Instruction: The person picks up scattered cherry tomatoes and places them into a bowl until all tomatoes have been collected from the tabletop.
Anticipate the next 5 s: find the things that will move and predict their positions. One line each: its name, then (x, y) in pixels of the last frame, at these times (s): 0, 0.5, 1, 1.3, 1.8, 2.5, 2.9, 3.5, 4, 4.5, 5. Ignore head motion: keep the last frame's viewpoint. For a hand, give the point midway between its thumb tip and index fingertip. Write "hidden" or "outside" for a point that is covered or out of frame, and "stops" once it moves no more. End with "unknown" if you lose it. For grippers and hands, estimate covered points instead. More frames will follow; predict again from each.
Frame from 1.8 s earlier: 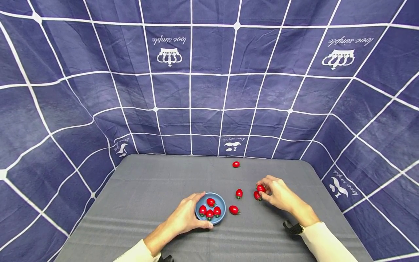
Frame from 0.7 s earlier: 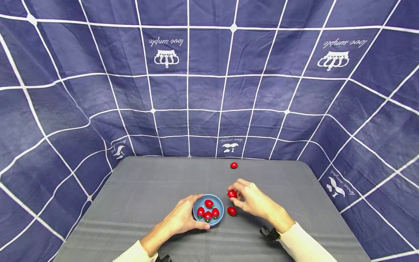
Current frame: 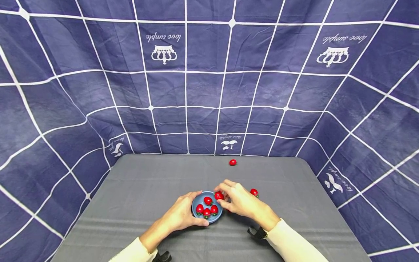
red cherry tomato: (254, 192) (254, 192) (254, 192) (254, 192) (254, 192) (254, 192) (254, 192) (254, 192) (253, 193) (251, 192) (242, 192)
right hand: (214, 200) (211, 200) (213, 199) (214, 199) (221, 196) (235, 194) (243, 195) (248, 197) (250, 197) (247, 197) (239, 197)

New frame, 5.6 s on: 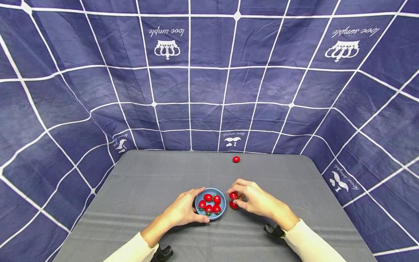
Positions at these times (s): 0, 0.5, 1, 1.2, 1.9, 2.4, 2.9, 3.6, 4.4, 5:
red cherry tomato: (234, 195) (220, 199) (213, 206) (212, 212) stops
right hand: (229, 201) (215, 204) (209, 212) (208, 213) (212, 210) (218, 208) (225, 207) (229, 209) (230, 209) (231, 205)

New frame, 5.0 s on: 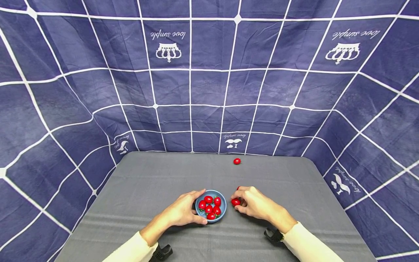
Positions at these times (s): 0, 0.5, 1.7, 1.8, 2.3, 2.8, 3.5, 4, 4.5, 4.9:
red cherry tomato: (236, 202) (235, 197) (222, 197) (221, 197) (212, 201) (207, 204) (203, 211) stops
right hand: (232, 207) (231, 202) (217, 202) (216, 202) (206, 207) (201, 210) (200, 212) (203, 211) (207, 209) (211, 206)

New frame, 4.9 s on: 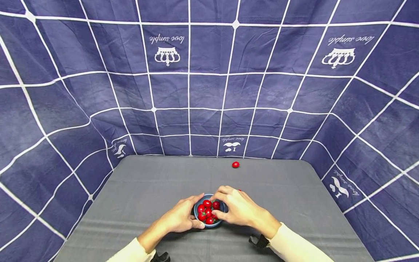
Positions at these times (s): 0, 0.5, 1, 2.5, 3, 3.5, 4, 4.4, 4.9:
red cherry tomato: (239, 194) (239, 194) (239, 194) (239, 194) (238, 193) (238, 193) (235, 194) (232, 195) (228, 197)
right hand: (209, 210) (217, 203) (227, 198) (234, 199) (234, 198) (234, 197) (230, 198) (227, 199) (222, 203)

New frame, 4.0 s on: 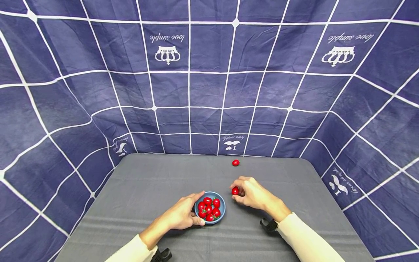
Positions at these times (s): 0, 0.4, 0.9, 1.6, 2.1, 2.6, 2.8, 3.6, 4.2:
red cherry tomato: (235, 191) (232, 193) (228, 195) (222, 200) (220, 201) (220, 205) stops
right hand: (230, 196) (227, 197) (222, 200) (216, 206) (214, 207) (215, 207) (215, 205) (222, 191) (227, 176)

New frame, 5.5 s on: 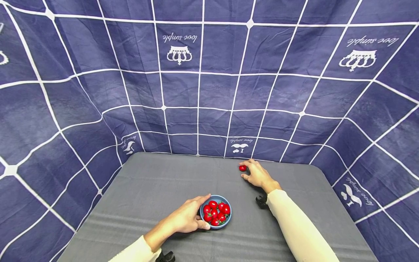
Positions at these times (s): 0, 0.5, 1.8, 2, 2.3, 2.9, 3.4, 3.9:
red cherry tomato: (243, 168) (244, 171) (246, 175) (244, 176) (243, 177) (236, 182) (230, 191) (224, 199)
right hand: (239, 171) (241, 173) (242, 176) (241, 178) (239, 180) (232, 184) (225, 194) (218, 202)

